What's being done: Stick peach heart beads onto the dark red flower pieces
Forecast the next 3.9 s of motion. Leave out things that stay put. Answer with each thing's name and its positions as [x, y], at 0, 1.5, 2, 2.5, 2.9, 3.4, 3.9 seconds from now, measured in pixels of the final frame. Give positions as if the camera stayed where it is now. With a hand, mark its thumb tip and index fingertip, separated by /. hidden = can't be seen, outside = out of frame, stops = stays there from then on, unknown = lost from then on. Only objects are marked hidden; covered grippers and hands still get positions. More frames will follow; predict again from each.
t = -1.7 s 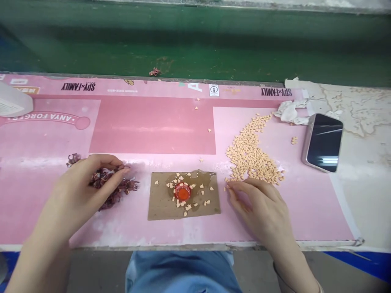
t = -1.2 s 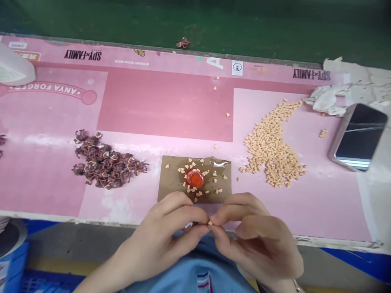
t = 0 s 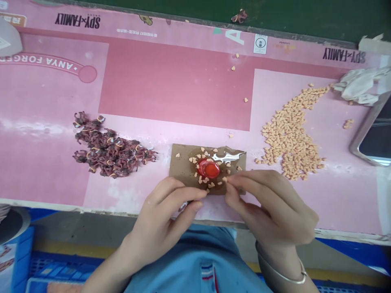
dark red flower piece: [183, 207] [201, 200] [197, 140] [193, 66] outside stops
peach heart bead: [225, 179] [207, 191] hidden hidden hidden hidden hidden
left hand: [194, 199]/[205, 197] [191, 202]/[199, 208] unknown
right hand: [227, 178]/[221, 188] [209, 205]/[202, 200] [265, 174]/[262, 172] [263, 176]/[254, 173] [258, 176]/[256, 177] [227, 170]/[224, 177] [226, 170]/[220, 176]

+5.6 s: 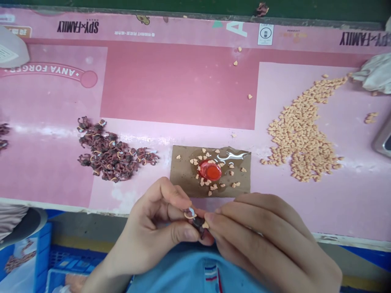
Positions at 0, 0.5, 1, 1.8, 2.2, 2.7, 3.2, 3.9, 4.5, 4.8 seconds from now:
dark red flower piece: [196, 221] [204, 213] hidden outside outside stops
peach heart bead: hidden hidden hidden hidden [253, 223] hidden hidden [200, 241] [199, 239] [193, 229]
left hand: [199, 229]/[186, 211] [202, 222]/[187, 206] [189, 169]/[181, 151] [160, 7]/[147, 5] [211, 181]/[225, 184] [182, 213]/[203, 214] [199, 240]/[203, 234] [192, 238]/[195, 237] [188, 226]/[194, 236] [175, 220]/[188, 230]

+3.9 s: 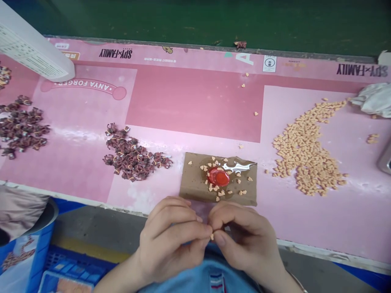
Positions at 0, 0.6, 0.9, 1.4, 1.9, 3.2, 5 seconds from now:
dark red flower piece: hidden hidden hidden hidden [155, 157] [204, 215] [207, 35]
dark red flower piece: hidden hidden hidden hidden [168, 164] [168, 164] [178, 137]
peach heart bead: [212, 236] [210, 234] [205, 226] [227, 207] [232, 181] [209, 208] hidden
left hand: [207, 230]/[207, 232] [201, 222]/[206, 232] [188, 218]/[200, 227] [168, 176]/[170, 165] [160, 158]/[159, 149] [197, 201]/[198, 201] [179, 134]/[171, 137]
right hand: [203, 226]/[210, 243] [209, 226]/[214, 238] [209, 221]/[209, 232] [230, 200]/[231, 214] [237, 179]/[233, 189] [215, 222]/[202, 210] [306, 186]/[308, 178]

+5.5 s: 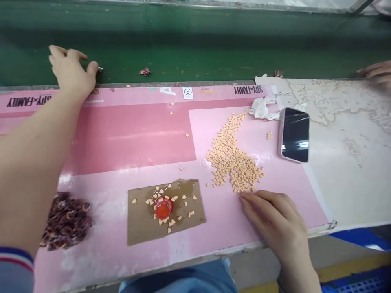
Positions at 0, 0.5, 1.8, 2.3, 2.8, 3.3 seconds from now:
dark red flower piece: [99, 69] [95, 79] stops
peach heart bead: hidden hidden [165, 268] [155, 269] [157, 251] [172, 212]
left hand: [97, 59]/[87, 60] [59, 219]/[73, 208] [156, 261]/[164, 274] [149, 257]/[150, 279] [146, 256]/[151, 261] [129, 258]/[130, 243]
right hand: [245, 197]/[243, 196] [241, 197]/[242, 196] [165, 254]/[166, 267] [160, 261]/[155, 272] [164, 238]/[161, 251] [177, 209]/[170, 217]

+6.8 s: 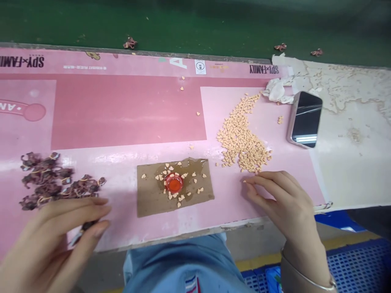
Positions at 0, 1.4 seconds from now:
dark red flower piece: [86, 228] [158, 223]
peach heart bead: [244, 181] [180, 219]
left hand: [97, 214]/[94, 211] [154, 219]/[159, 211]
right hand: [248, 179]/[246, 183] [189, 206]/[179, 220]

